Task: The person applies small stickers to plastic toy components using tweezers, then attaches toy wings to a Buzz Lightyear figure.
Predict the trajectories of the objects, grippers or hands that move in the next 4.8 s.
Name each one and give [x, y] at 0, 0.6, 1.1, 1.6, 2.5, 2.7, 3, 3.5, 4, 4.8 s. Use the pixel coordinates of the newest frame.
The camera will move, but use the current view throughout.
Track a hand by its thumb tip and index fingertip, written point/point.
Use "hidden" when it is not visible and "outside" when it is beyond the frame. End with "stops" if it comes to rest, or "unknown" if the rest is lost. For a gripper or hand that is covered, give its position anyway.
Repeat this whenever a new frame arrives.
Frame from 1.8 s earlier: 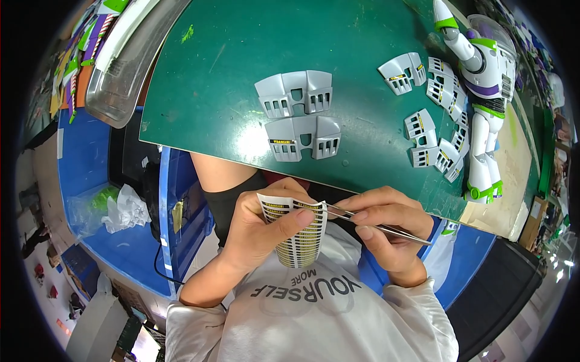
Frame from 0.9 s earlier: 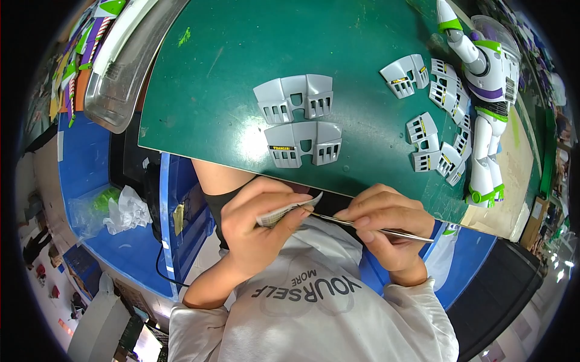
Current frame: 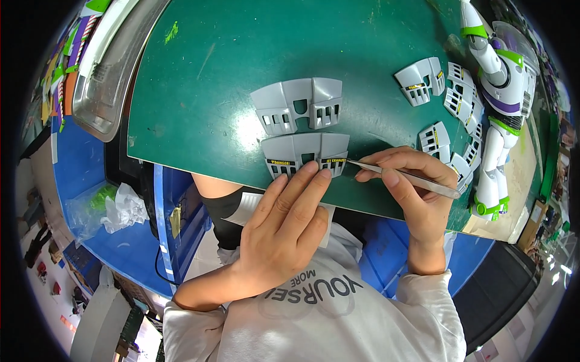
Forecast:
sheet of yellow and black stickers: [279, 215] [278, 215] [282, 224] [284, 241] [300, 239] [302, 240] [318, 197] [300, 211] [305, 216] [305, 215]
metal tweezers: [404, 177] [403, 178] [399, 178] [392, 202] [372, 253] [376, 249] [400, 261] [391, 212] [365, 205] [367, 203]
gray slotted plastic panel: [305, 152] [304, 152] [300, 153] [315, 168] [418, 143] stops
gray slotted plastic panel: [298, 104] [298, 104] [298, 104] [298, 104] [298, 104] [298, 104] [298, 104] [318, 155] [323, 156] [323, 156]
small yellow and black sticker: hidden hidden hidden hidden hidden hidden [329, 232] [323, 176] [300, 170] [305, 167]
left hand: [313, 212]/[309, 214] [313, 210]/[308, 214] [312, 211]/[308, 213] [276, 213]/[257, 209] [293, 217]/[298, 206] [296, 219]/[301, 208] [295, 202]/[294, 194] [291, 219]/[282, 227] [296, 217]/[287, 225] [294, 217]/[291, 221]
right hand: [385, 174]/[376, 161] [382, 170]/[373, 162] [376, 172]/[367, 161] [322, 203]/[314, 189] [339, 246]/[337, 237] [341, 243]/[340, 233] [378, 255]/[377, 252] [371, 202]/[365, 183] [345, 196]/[338, 182] [345, 190]/[340, 180]

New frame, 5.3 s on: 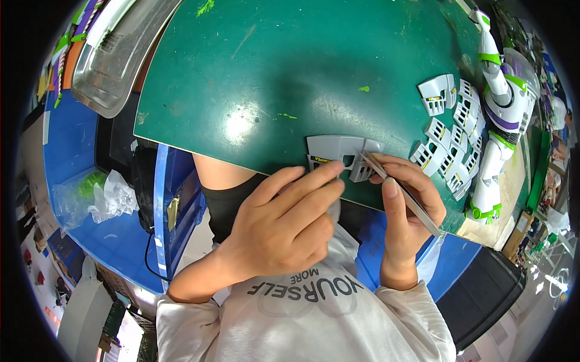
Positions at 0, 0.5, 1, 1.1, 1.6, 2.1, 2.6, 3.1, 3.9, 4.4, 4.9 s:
sheet of yellow and black stickers: [333, 211] [333, 263] [335, 265] [336, 264] [336, 261] [343, 233] [346, 220] [348, 219] [351, 219] [353, 219] [376, 216]
metal tweezers: [402, 194] [404, 258] [405, 268] [406, 268] [408, 256] [427, 215] [423, 192] [423, 191] [422, 189] [421, 188] [439, 198]
gray slotted plastic panel: [344, 156] [345, 157] [345, 157] [345, 157] [345, 157] [345, 157] [341, 154] [341, 154] [341, 154] [339, 152] [373, 141]
small yellow and black sticker: hidden hidden hidden hidden hidden [369, 182] [364, 165] [358, 163] [361, 162] [360, 159] hidden
left hand: [321, 222]/[312, 226] [339, 248]/[337, 227] [344, 243]/[344, 233] [345, 243]/[348, 232] [344, 235]/[340, 232] [328, 223]/[331, 215] [331, 210]/[330, 211] [330, 208]/[326, 214] [329, 208]/[326, 214] [330, 209]/[329, 213] [371, 207]/[365, 202]
right hand: [383, 182]/[386, 166] [376, 258]/[376, 248] [373, 260]/[382, 251] [376, 261]/[381, 251] [379, 251]/[382, 242] [406, 205]/[401, 194] [402, 184]/[396, 172] unknown

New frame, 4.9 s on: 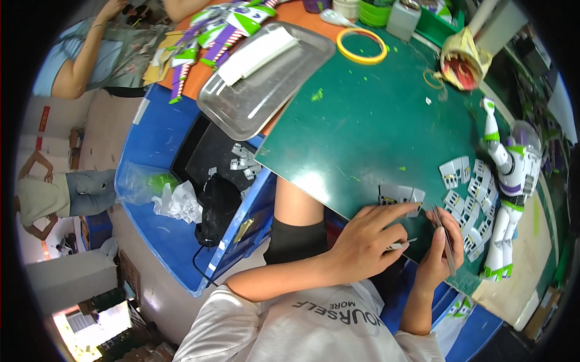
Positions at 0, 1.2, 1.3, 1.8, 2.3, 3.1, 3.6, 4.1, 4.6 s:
sheet of yellow and black stickers: [397, 245] [249, 89] stops
metal tweezers: [445, 241] [282, 92] [271, 85] stops
pile of gray plastic panels: [470, 204] [470, 204] [470, 204] [459, 194] [438, 168] [434, 162] [426, 150] [420, 154] [407, 138]
left hand: [397, 247]/[392, 241] [283, 116]/[259, 95] [273, 113]/[251, 90] [387, 223]/[443, 173] [408, 200]/[451, 147] [412, 177]/[444, 136] [416, 169]/[446, 117] [421, 176]/[446, 112] [408, 107]/[407, 91]
right hand: [438, 230]/[442, 216] [286, 82]/[285, 74] [295, 98]/[293, 76] [459, 214]/[490, 207] [429, 189]/[460, 170] [449, 150]/[472, 139] [432, 147]/[449, 131] [405, 146]/[425, 120] [391, 147]/[412, 115]

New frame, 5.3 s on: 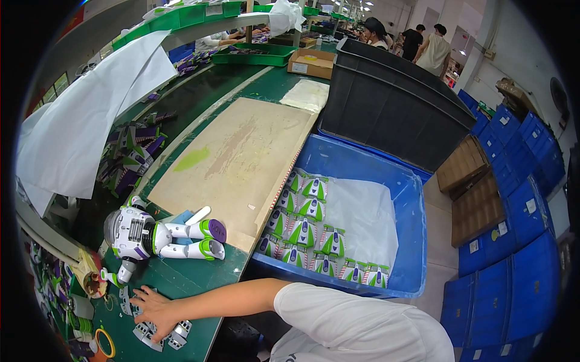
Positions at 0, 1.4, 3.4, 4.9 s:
pile of gray plastic panels: [154, 324] [240, 340] hidden hidden
Buzz Lightyear figure: [152, 238] [152, 238] [152, 238] [120, 311]
left hand: outside [214, 350]/[216, 333] [234, 351]/[237, 339] [143, 329]/[119, 321]
right hand: [158, 345]/[138, 326] [231, 344]/[218, 330] [179, 306]/[168, 300] [148, 323]/[128, 298]

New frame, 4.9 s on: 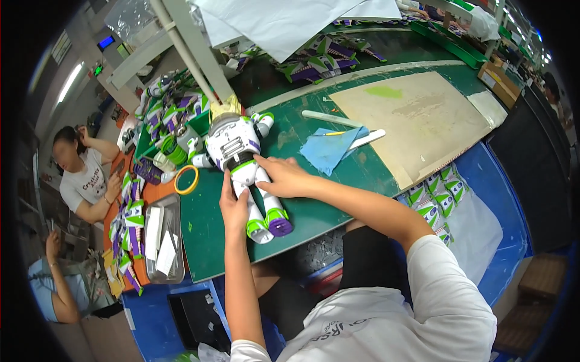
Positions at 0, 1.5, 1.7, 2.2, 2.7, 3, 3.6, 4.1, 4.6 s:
Buzz Lightyear figure: [241, 161] [251, 102] stops
purple, green and white toy wing pack: hidden hidden hidden hidden [310, 78] [323, 89] [322, 102] [270, 170] [244, 202]
bunch of toy wing packs: [319, 62] [323, 62] [321, 65] [307, 74] [343, 89] [370, 111] [390, 121] [385, 113] [385, 113]
left hand: [247, 189]/[228, 169] [264, 52]/[270, 68] [270, 56]/[270, 67] [274, 70]/[272, 75] [306, 82]/[305, 86] [333, 101]/[333, 106] [300, 143]/[304, 144] [199, 189]/[216, 212] [187, 208]/[209, 209]
right hand: [258, 188]/[256, 157] [338, 49]/[344, 48] [335, 51]/[328, 48] [325, 58]/[322, 62] [349, 63]/[347, 67] [383, 85]/[379, 91] [416, 96]/[419, 87] [328, 105]/[319, 118] [249, 215]/[243, 192]

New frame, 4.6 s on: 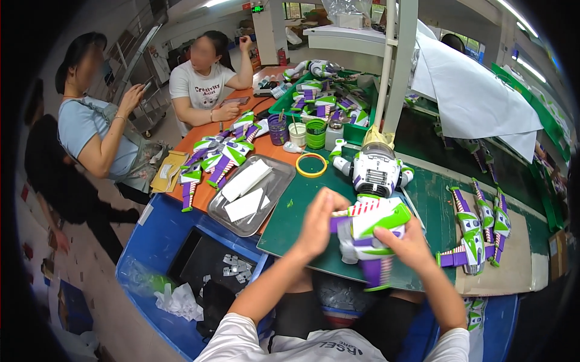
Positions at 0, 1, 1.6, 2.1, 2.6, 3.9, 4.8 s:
Buzz Lightyear figure: [374, 186] [370, 199] [374, 196] [374, 195] [373, 195] [371, 194] [389, 201]
purple, green and white toy wing pack: [374, 224] [368, 171] [374, 166] [374, 167] [374, 168] [376, 162] [428, 304]
left hand: [328, 193]/[340, 207] [336, 163]/[349, 165] [352, 167]/[351, 161] [305, 121]/[319, 121] [321, 150]/[319, 152] [360, 163]/[351, 150] [415, 308]/[435, 279]
right hand: [373, 235]/[375, 215] [371, 158]/[374, 142] [377, 147]/[381, 138] [375, 147]/[379, 140] [374, 146]/[378, 140] [408, 160]/[404, 155] [408, 318]/[423, 293]

